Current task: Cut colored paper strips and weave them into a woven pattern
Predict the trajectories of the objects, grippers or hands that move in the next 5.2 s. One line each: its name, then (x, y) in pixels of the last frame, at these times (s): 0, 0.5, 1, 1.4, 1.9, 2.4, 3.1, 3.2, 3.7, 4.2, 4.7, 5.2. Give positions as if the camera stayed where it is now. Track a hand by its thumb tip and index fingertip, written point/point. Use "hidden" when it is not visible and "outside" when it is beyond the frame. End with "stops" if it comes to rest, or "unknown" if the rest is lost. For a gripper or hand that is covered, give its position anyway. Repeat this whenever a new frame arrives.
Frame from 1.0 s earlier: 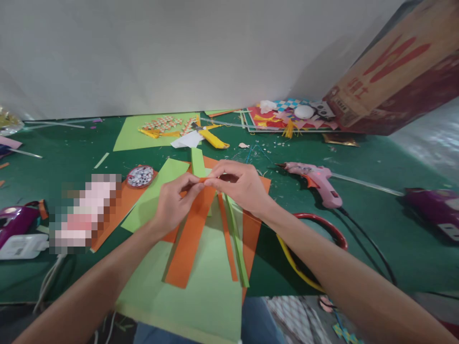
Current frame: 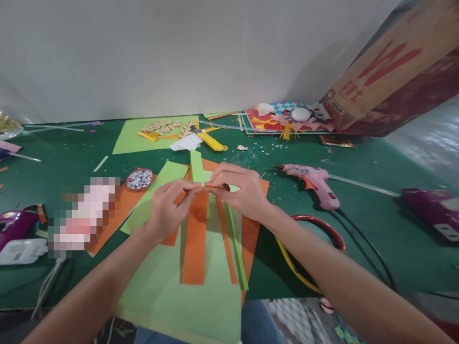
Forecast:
wide orange paper strip: (196, 234) (184, 238) (189, 241) (189, 242) (187, 244) (188, 243) (214, 245) (215, 247) (211, 227) (204, 202) (196, 188) (160, 164)
left hand: (195, 187)/(200, 191) (207, 186)/(186, 201) (210, 189)/(192, 204) (207, 189)/(196, 202) (207, 190)/(198, 204) (207, 190)/(188, 201) (208, 186)/(194, 199) (208, 186)/(198, 199) (194, 174)/(182, 190) (206, 182)/(196, 191) (202, 179)/(193, 191) (167, 156)/(165, 170)
right hand: (204, 185)/(211, 195) (210, 197)/(219, 196) (213, 196)/(218, 195) (214, 194)/(220, 194) (214, 196)/(218, 196) (221, 187)/(223, 188) (212, 187)/(214, 189) (210, 191)/(213, 193) (208, 198)/(212, 199) (209, 192)/(214, 193) (210, 195)/(213, 196) (212, 196)/(216, 196)

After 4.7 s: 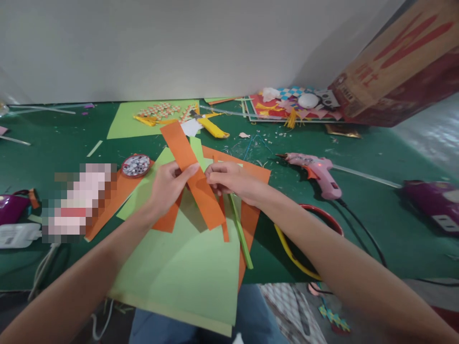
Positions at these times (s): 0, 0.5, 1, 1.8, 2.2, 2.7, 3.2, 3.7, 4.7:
wide orange paper strip: (194, 176) (156, 150) (209, 188) (185, 184) (182, 192) (186, 209) stops
thin orange paper strip: (224, 220) (224, 220) (224, 220) (224, 220) (224, 220) (220, 199) (215, 196) (217, 203) (212, 185)
left hand: (200, 164)/(191, 178) (162, 139)/(161, 154) (203, 185)/(219, 192) (170, 141)/(166, 155) (169, 152)/(168, 154) (200, 174)/(202, 166) (202, 181)/(206, 177) (198, 182)/(207, 183) unknown
right hand: (208, 182)/(212, 183) (210, 183)/(215, 182) (210, 149)/(223, 164) (195, 199)/(210, 204) (209, 166)/(212, 176) (215, 166)/(216, 169) (211, 173)/(212, 171) (211, 165)/(209, 168) (209, 169)/(207, 174)

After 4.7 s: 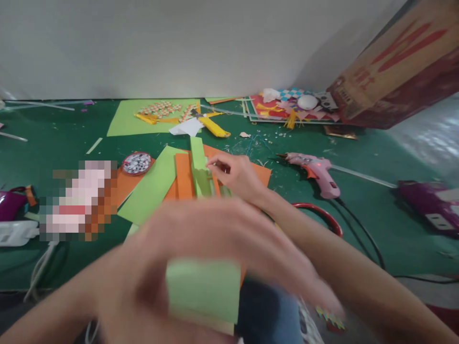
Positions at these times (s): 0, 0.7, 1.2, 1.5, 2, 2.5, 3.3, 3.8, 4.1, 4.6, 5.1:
wide orange paper strip: (184, 180) (184, 180) (184, 180) (184, 180) (184, 180) (184, 180) (184, 180) (184, 180) (179, 212) (176, 206) (176, 206)
wide green paper strip: (201, 169) (201, 169) (201, 169) (201, 169) (201, 169) (201, 169) (203, 171) (202, 177) (197, 188) stops
thin orange paper strip: (216, 183) (221, 198) (221, 199) (222, 204) (221, 203) (222, 202) (235, 199) (232, 193) (232, 192) (219, 197) (216, 197)
thin green paper strip: (227, 192) (227, 192) (227, 192) (227, 192) (227, 192) (227, 192) (227, 192) (227, 192) (227, 192) (245, 217) (230, 221)
right hand: (212, 167)/(210, 172) (210, 168)/(208, 173) (214, 167)/(211, 170) (216, 168)/(211, 171) (216, 167)/(213, 170) (218, 166)/(214, 168) (215, 174)/(209, 172) (222, 159)/(225, 165) (217, 172)/(231, 180) (219, 169)/(225, 169) (226, 169)/(218, 165)

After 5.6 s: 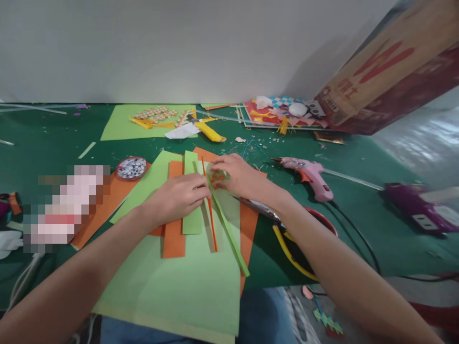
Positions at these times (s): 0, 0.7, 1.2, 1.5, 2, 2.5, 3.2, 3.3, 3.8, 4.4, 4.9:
wide orange paper strip: (174, 209) (174, 209) (174, 209) (174, 209) (174, 209) (174, 209) (174, 209) (169, 216) (162, 206) (165, 146) (169, 142)
wide green paper strip: (191, 192) (191, 192) (191, 192) (191, 192) (191, 192) (191, 192) (188, 204) (187, 206) (181, 210) (185, 149) (189, 150)
yellow utility knife: (208, 131) (208, 131) (208, 131) (208, 131) (199, 128) (199, 128) (204, 131) (204, 131) (204, 131) (202, 130) (201, 129)
left hand: (205, 192)/(205, 198) (201, 190)/(218, 198) (200, 191)/(212, 199) (200, 193)/(207, 201) (202, 195)/(205, 202) (186, 174)/(194, 171) (172, 175)/(182, 162) (168, 175)/(180, 157) (172, 165)/(173, 147) (186, 173)/(188, 165) (184, 175)/(188, 163)
right hand: (214, 181)/(209, 174) (219, 180)/(218, 176) (222, 162)/(221, 158) (207, 146)/(209, 138) (203, 138)/(205, 135) (200, 140)/(202, 136) (185, 163)/(184, 158) (184, 164)/(184, 160) (179, 163)/(182, 159) (185, 126)/(181, 117) (202, 133)/(204, 124)

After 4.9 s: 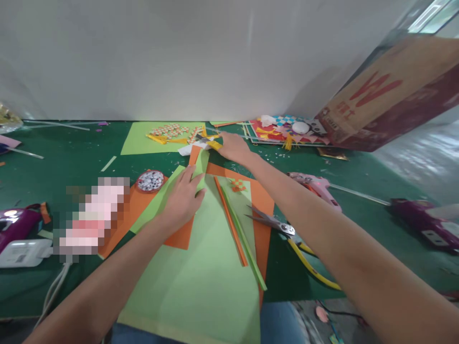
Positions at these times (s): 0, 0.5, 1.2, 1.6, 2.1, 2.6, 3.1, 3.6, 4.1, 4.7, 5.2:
yellow utility knife: (214, 144) (225, 156) (211, 196) (213, 196) (209, 195) (208, 197) (208, 197) (208, 197) (205, 201) (214, 196) (276, 147)
scissors with red and yellow handles: (296, 237) (296, 237) (296, 237) (296, 237) (296, 237) (296, 237) (303, 225) (205, 162) stops
left hand: (201, 187)/(204, 176) (205, 174)/(208, 175) (204, 177)/(199, 187) (222, 195)/(221, 198) (222, 193)/(218, 198) (220, 193)/(218, 198) (218, 193)/(217, 199) (217, 194)/(215, 200) (207, 181)/(211, 183) (192, 169)/(194, 161) (215, 192)/(220, 195)
right hand: (216, 148)/(217, 140) (224, 157)/(222, 141) (227, 171)/(222, 174) (229, 188)/(230, 196) (238, 178)/(238, 187) (305, 223)/(295, 217) (313, 226)/(307, 218) (214, 164)/(208, 157) (212, 163)/(209, 160) (215, 204)/(209, 194) (294, 158)/(286, 160)

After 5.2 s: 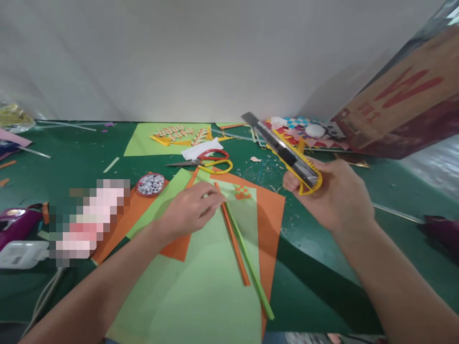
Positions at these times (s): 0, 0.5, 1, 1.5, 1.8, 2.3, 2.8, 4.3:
thin orange paper strip: (232, 233) (234, 232) (226, 222) (231, 219) (213, 204) (209, 205) (213, 206) (212, 207)
yellow utility knife: (287, 155) (274, 175) (260, 185) (263, 190) (261, 197) (254, 194) (256, 199) (261, 268)
left hand: (216, 201)/(223, 203) (226, 219)/(232, 225) (220, 210)/(222, 210) (225, 209)/(230, 208) (208, 197)/(215, 197) (204, 197)/(216, 197) (212, 212)/(218, 210) (216, 233)/(216, 222)
right hand: (308, 168)/(299, 169) (274, 202)/(261, 187) (252, 198)/(252, 199) (252, 200)/(251, 200) (250, 203)/(246, 199) (250, 200)/(243, 189) (254, 207)/(248, 197) (262, 274)/(252, 265)

